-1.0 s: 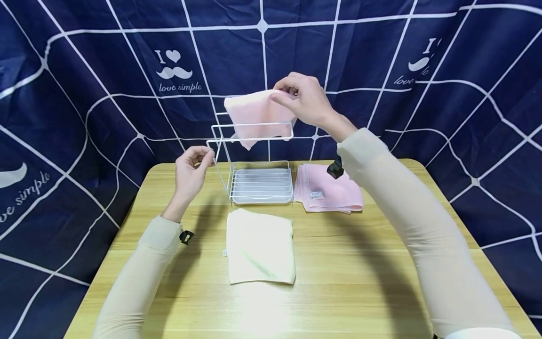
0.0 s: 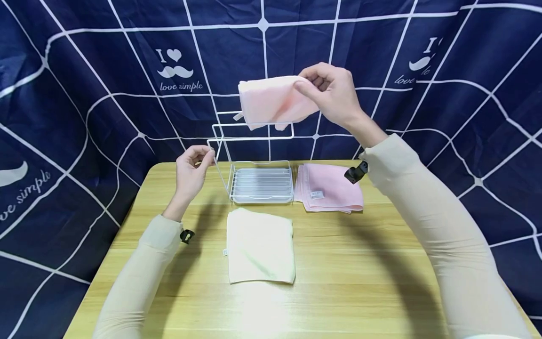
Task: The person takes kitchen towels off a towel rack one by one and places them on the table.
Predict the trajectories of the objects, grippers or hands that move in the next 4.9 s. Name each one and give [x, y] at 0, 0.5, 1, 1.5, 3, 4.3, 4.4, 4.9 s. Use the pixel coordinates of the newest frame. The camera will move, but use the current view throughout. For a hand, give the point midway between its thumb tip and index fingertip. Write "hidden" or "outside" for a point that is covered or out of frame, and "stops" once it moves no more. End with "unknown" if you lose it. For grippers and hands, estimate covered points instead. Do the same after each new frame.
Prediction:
light pink kitchen towel: [278, 101] [296, 95] [320, 103] [339, 115] [357, 197] [357, 261] [354, 257] [348, 249]
right hand: [306, 80] [324, 70] [349, 74] [370, 86] [387, 177] [378, 244] [376, 242] [367, 230]

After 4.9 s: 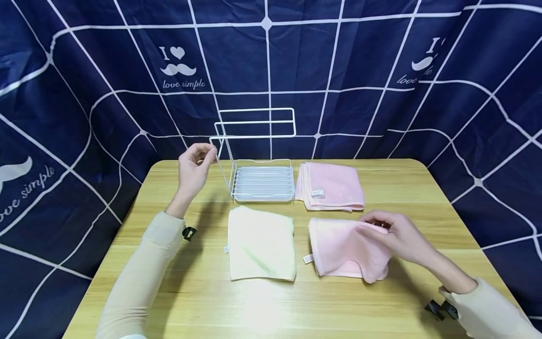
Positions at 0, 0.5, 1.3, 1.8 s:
right hand: [368, 229] [359, 218] [356, 222] [351, 221]

